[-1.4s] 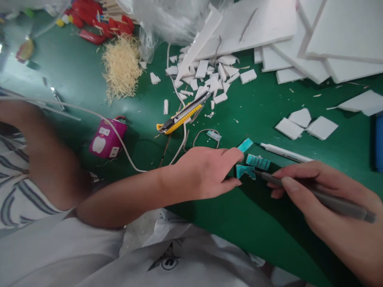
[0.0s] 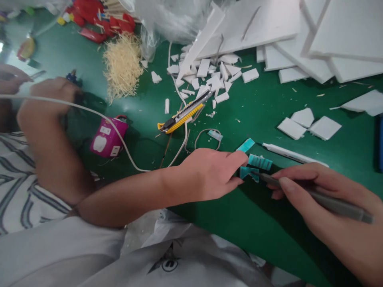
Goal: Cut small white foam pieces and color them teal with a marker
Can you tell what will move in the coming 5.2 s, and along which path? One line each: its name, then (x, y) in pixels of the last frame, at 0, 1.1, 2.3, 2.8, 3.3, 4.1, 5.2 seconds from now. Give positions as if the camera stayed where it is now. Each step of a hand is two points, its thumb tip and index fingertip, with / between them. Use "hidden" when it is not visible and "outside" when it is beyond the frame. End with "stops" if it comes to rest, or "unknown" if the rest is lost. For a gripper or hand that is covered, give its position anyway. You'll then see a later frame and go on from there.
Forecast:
grey craft knife: (316, 197) (309, 196) (309, 198) (302, 195) (302, 196) (305, 200) (303, 201)
right hand: (279, 178)/(274, 180) (275, 178)/(271, 179) (275, 180)/(271, 185) (270, 180)/(266, 180) (270, 181)/(266, 181) (273, 183)/(269, 186) (270, 186)/(266, 189)

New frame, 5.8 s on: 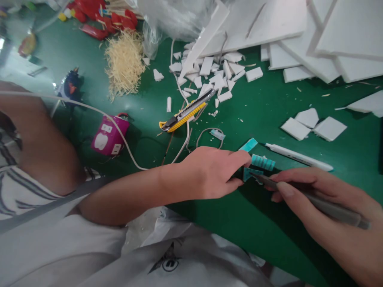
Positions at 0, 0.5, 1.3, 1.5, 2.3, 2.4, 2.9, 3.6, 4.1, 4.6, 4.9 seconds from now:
grey craft knife: (313, 201) (310, 200) (311, 200) (317, 204) (310, 204) (310, 203) (327, 201) (324, 202) (325, 200) (324, 202) (325, 204)
right hand: (275, 181)/(271, 183) (278, 181)/(273, 184) (277, 185)/(270, 182) (278, 182)/(275, 187) (274, 186)/(272, 190) (274, 185)/(271, 189) (287, 177)/(284, 185) (285, 179)/(282, 185) (290, 177)/(288, 184) (287, 181)/(285, 188) (286, 183)/(282, 188)

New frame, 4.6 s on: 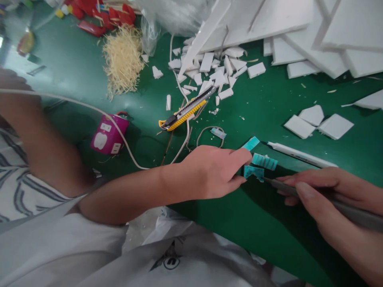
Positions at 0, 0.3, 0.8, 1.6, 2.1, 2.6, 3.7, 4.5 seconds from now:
grey craft knife: (330, 204) (331, 206) (346, 205) (374, 207) (377, 208) (374, 229) (374, 252) (373, 275)
notched teal foam piece: (254, 172) (254, 172) (254, 172) (259, 154) (269, 172) stops
striped teal foam piece: (265, 162) (265, 162) (265, 162) (267, 139) (272, 138) stops
plain teal foam rectangle: (251, 144) (251, 144) (251, 144) (251, 135) (253, 141) stops
left hand: (238, 176)/(241, 163) (239, 176)/(241, 163) (239, 177)/(241, 164) (243, 162)/(244, 151) (240, 154)/(250, 138) (262, 148)/(273, 146) (298, 192)/(307, 176) (301, 206)/(313, 205)
right hand: (291, 182)/(288, 189) (289, 184)/(285, 189) (309, 184)/(299, 185) (335, 181)/(328, 184) (337, 178)/(328, 180) (322, 211)/(323, 201) (305, 225)/(307, 221) (329, 246)/(306, 247)

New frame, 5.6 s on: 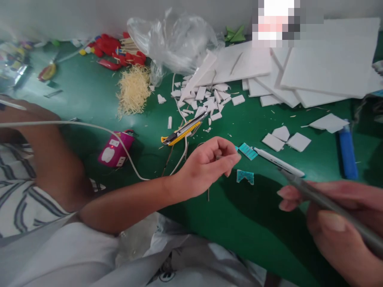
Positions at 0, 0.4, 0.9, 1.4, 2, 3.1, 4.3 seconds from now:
grey craft knife: (341, 214) (302, 212) (289, 221) (270, 212) (260, 220) stops
white marker with teal end: (279, 162) (279, 162) (279, 162) (279, 162) (284, 163) (326, 164) (296, 166)
notched teal foam piece: (245, 176) (245, 176) (245, 176) (245, 176) (245, 176) (240, 158) (233, 145)
plain teal foam rectangle: (232, 154) (232, 154) (232, 154) (232, 154) (232, 154) (232, 154) (228, 138)
small white foam rectangle: (273, 142) (273, 142) (273, 142) (273, 142) (273, 142) (273, 142) (265, 164)
left hand: (239, 156)/(235, 156) (251, 167)/(249, 165) (249, 187)/(267, 177) (242, 192)/(254, 194) (246, 219)/(244, 210) (245, 190)/(246, 176) (236, 176)/(235, 163)
right hand: (302, 213)/(301, 198) (283, 212)/(271, 194) (274, 217)/(255, 204) unknown

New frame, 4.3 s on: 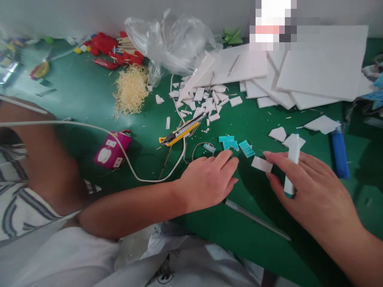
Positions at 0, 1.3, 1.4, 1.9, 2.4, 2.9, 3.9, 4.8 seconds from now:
white marker with teal end: (291, 166) (304, 179) (300, 176) (296, 178) (290, 177) (287, 176) (288, 181) (286, 182)
small white foam rectangle: (262, 164) (240, 168) stops
right hand: (272, 169)/(262, 156) (281, 161)/(275, 170) (277, 164)/(275, 169) (270, 169)/(272, 169) (273, 165)/(273, 174) (273, 165)/(271, 170) (271, 168)/(270, 176) (270, 169)/(268, 177)

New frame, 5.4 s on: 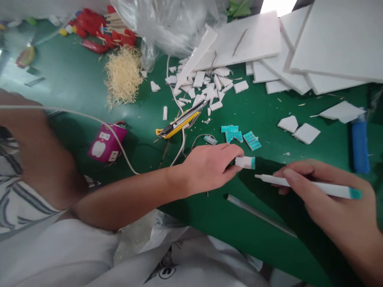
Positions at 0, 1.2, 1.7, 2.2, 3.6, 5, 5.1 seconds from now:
white marker with teal end: (309, 186) (306, 186) (301, 177) (305, 177) (303, 186) (304, 184) (307, 181)
right hand: (281, 166)/(279, 177) (277, 168)/(276, 177) (277, 165)/(275, 171) (279, 164)/(275, 171) (273, 168)/(273, 176) (278, 166)/(274, 175) (282, 164)/(276, 174)

